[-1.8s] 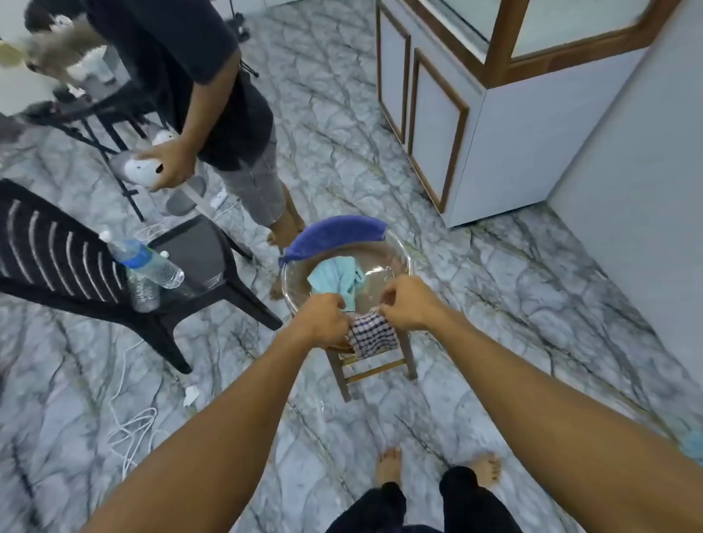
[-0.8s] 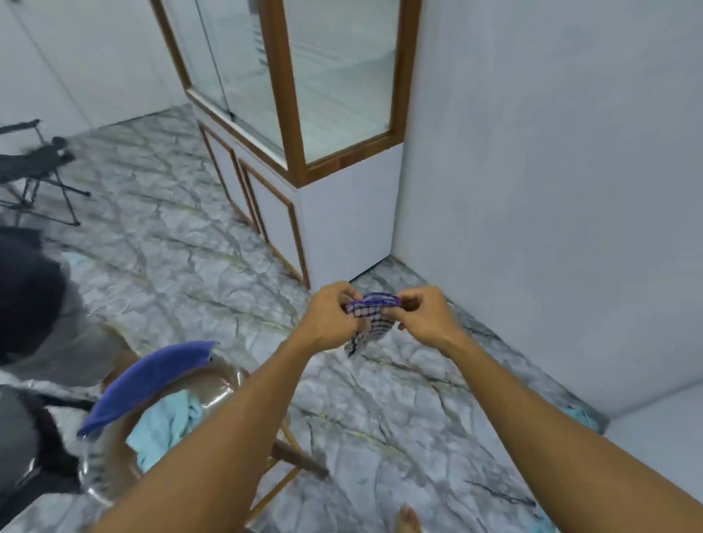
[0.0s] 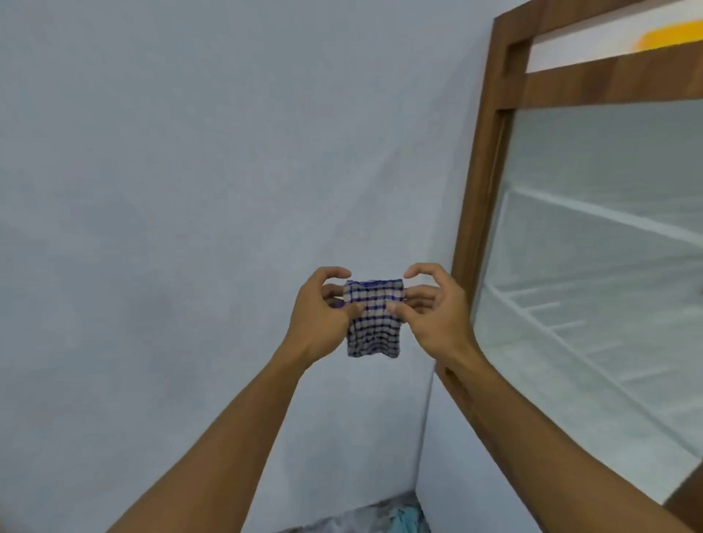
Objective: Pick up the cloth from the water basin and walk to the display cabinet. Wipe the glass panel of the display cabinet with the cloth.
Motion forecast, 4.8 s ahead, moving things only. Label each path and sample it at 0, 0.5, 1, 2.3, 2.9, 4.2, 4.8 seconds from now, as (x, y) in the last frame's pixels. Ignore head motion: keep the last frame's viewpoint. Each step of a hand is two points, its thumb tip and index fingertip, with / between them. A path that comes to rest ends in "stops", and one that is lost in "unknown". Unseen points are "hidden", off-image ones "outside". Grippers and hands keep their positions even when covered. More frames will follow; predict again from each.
blue and white checkered cloth: (373, 318) (485, 186) (500, 146) (556, 147) (570, 159) outside outside
left hand: (359, 303)/(350, 276) (468, 171)/(470, 163) (496, 130)/(502, 115) (575, 160)/(582, 116) (589, 176)/(593, 131) outside outside
right hand: (390, 304)/(404, 279) (507, 166)/(509, 158) (523, 127)/(522, 122) (596, 171)/(619, 127) (678, 177)/outside outside outside

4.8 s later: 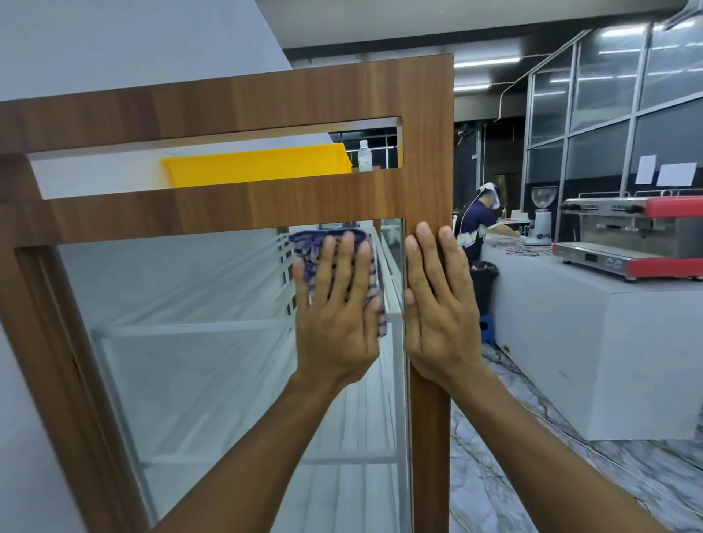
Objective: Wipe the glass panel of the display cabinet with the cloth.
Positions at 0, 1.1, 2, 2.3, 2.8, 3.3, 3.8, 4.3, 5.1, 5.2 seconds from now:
blue and white checkered cloth: (336, 275) (124, 285) (174, 305) (227, 304) (326, 308) (356, 331) (333, 295) (301, 322) (107, 361) (120, 365)
left hand: (370, 290)/(356, 242) (162, 294)/(127, 251) (209, 314)/(181, 273) (262, 316)/(240, 275) (352, 325)/(343, 280) (379, 354)/(379, 309) (366, 314)/(354, 267) (326, 345)/(319, 302) (147, 368)/(108, 331) (162, 372)/(121, 336)
right hand: (414, 284)/(419, 234) (192, 297)/(187, 252) (262, 325)/(261, 281) (307, 320)/(307, 277) (382, 316)/(392, 272) (415, 326)/(422, 282) (415, 329)/(421, 288) (337, 338)/(347, 294) (174, 359)/(170, 320) (212, 366)/(198, 330)

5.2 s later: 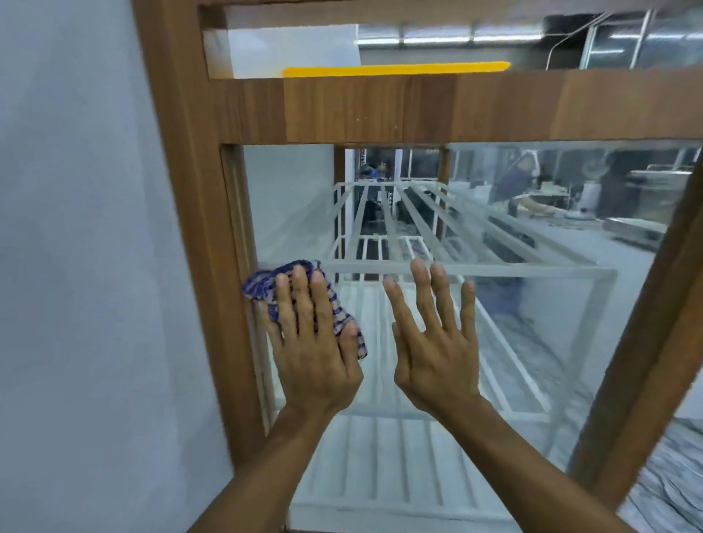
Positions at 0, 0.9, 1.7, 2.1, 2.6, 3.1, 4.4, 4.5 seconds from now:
blue and white checkered cloth: (304, 304) (554, 281) (596, 316) (406, 324) (300, 378) (417, 378) (528, 434) (501, 433)
left hand: (343, 316)/(309, 271) (591, 307)/(593, 253) (615, 351)/(628, 301) (434, 352)/(434, 307) (325, 388)/(302, 350) (448, 396)/(437, 351) (549, 458)/(570, 425) (526, 460)/(538, 416)
right hand: (402, 313)/(397, 270) (633, 310)/(662, 263) (653, 335)/(692, 288) (449, 344)/(464, 294) (344, 382)/(342, 337) (479, 402)/(493, 353) (566, 459)/(593, 416) (539, 463)/(567, 417)

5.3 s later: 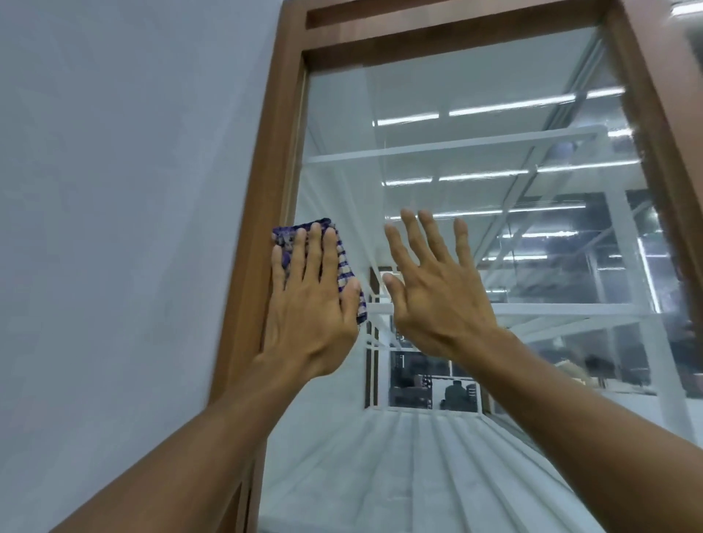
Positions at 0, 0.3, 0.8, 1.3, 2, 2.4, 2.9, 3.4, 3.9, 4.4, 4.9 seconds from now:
blue and white checkered cloth: (319, 267) (452, 280) (509, 230) (623, 206) (543, 275) (369, 275) (403, 313) (511, 299) (613, 304) (652, 327) (472, 322)
left hand: (351, 279)/(328, 227) (477, 307)/(473, 244) (550, 250)/(528, 190) (681, 230)/(655, 171) (583, 314)/(576, 246) (397, 299)/(387, 241) (432, 339)/(419, 275) (560, 331)/(542, 265) (649, 344)/(635, 272) outside/(688, 293) (507, 354)/(493, 287)
right hand: (387, 270)/(393, 218) (502, 260)/(499, 209) (605, 260)/(612, 199) (699, 257)/outside (590, 291)/(590, 235) (404, 285)/(408, 235) (448, 318)/(442, 272) (574, 313)/(563, 257) outside outside (529, 347)/(524, 289)

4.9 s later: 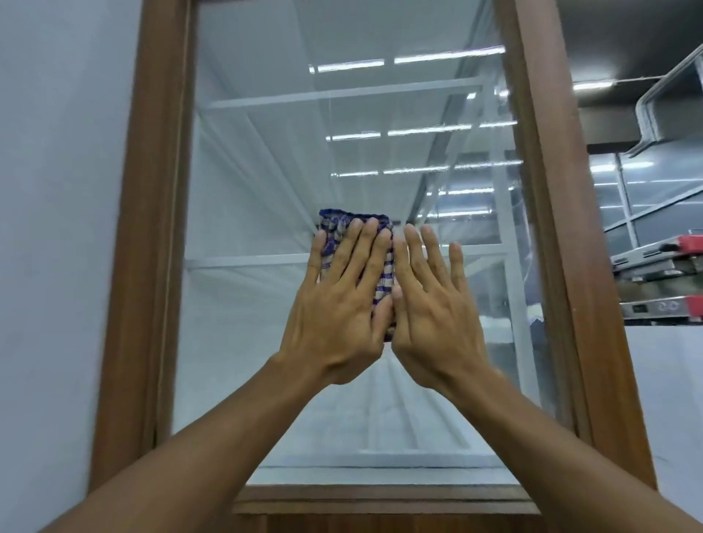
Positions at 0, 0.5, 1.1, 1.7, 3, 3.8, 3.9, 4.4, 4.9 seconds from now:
blue and white checkered cloth: (358, 265) (204, 282) (393, 280) (514, 264) (230, 366) (479, 319) (495, 306) (504, 366) (329, 365)
left hand: (386, 291)/(378, 233) (236, 298)/(216, 243) (425, 309)/(417, 249) (562, 298)/(542, 237) (270, 385)/(245, 325) (517, 359)/(506, 292) (543, 340)/(522, 272) (542, 409)/(535, 343) (356, 396)/(348, 330)
right hand: (402, 284)/(404, 233) (278, 298)/(289, 245) (455, 300)/(452, 246) (573, 306)/(582, 251) (315, 369)/(309, 313) (551, 352)/(560, 293) (565, 352)/(579, 295) (555, 388)/(566, 329) (368, 369)/(380, 313)

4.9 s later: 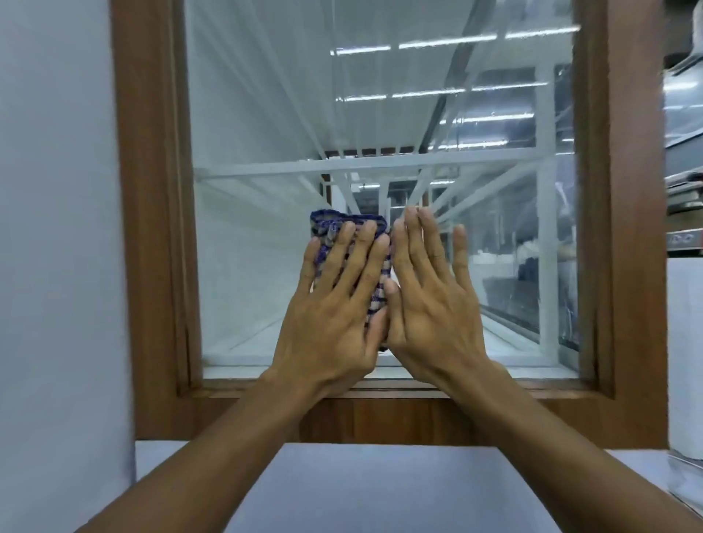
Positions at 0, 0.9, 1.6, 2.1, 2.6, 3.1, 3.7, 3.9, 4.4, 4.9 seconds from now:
blue and white checkered cloth: (353, 270) (345, 314) (556, 288) outside outside outside outside outside outside outside
left hand: (380, 300)/(373, 236) (385, 353)/(368, 288) (584, 337)/(592, 275) outside outside outside outside outside outside outside
right hand: (394, 273)/(406, 218) (405, 333)/(398, 273) (596, 342)/(615, 284) outside outside outside outside outside outside outside

